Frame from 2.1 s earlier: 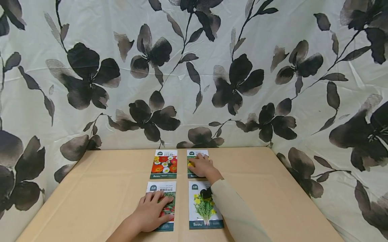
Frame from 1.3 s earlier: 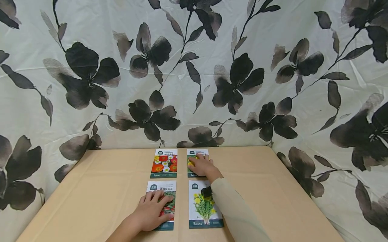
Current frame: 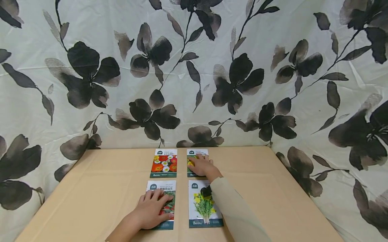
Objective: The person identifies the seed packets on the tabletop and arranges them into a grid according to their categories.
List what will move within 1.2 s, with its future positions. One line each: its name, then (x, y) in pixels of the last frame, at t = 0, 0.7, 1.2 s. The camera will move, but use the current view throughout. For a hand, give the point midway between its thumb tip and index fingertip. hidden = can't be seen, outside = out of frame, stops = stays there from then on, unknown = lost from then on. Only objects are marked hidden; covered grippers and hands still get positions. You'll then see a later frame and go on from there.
left hand: (172, 209) (169, 211) (165, 201)

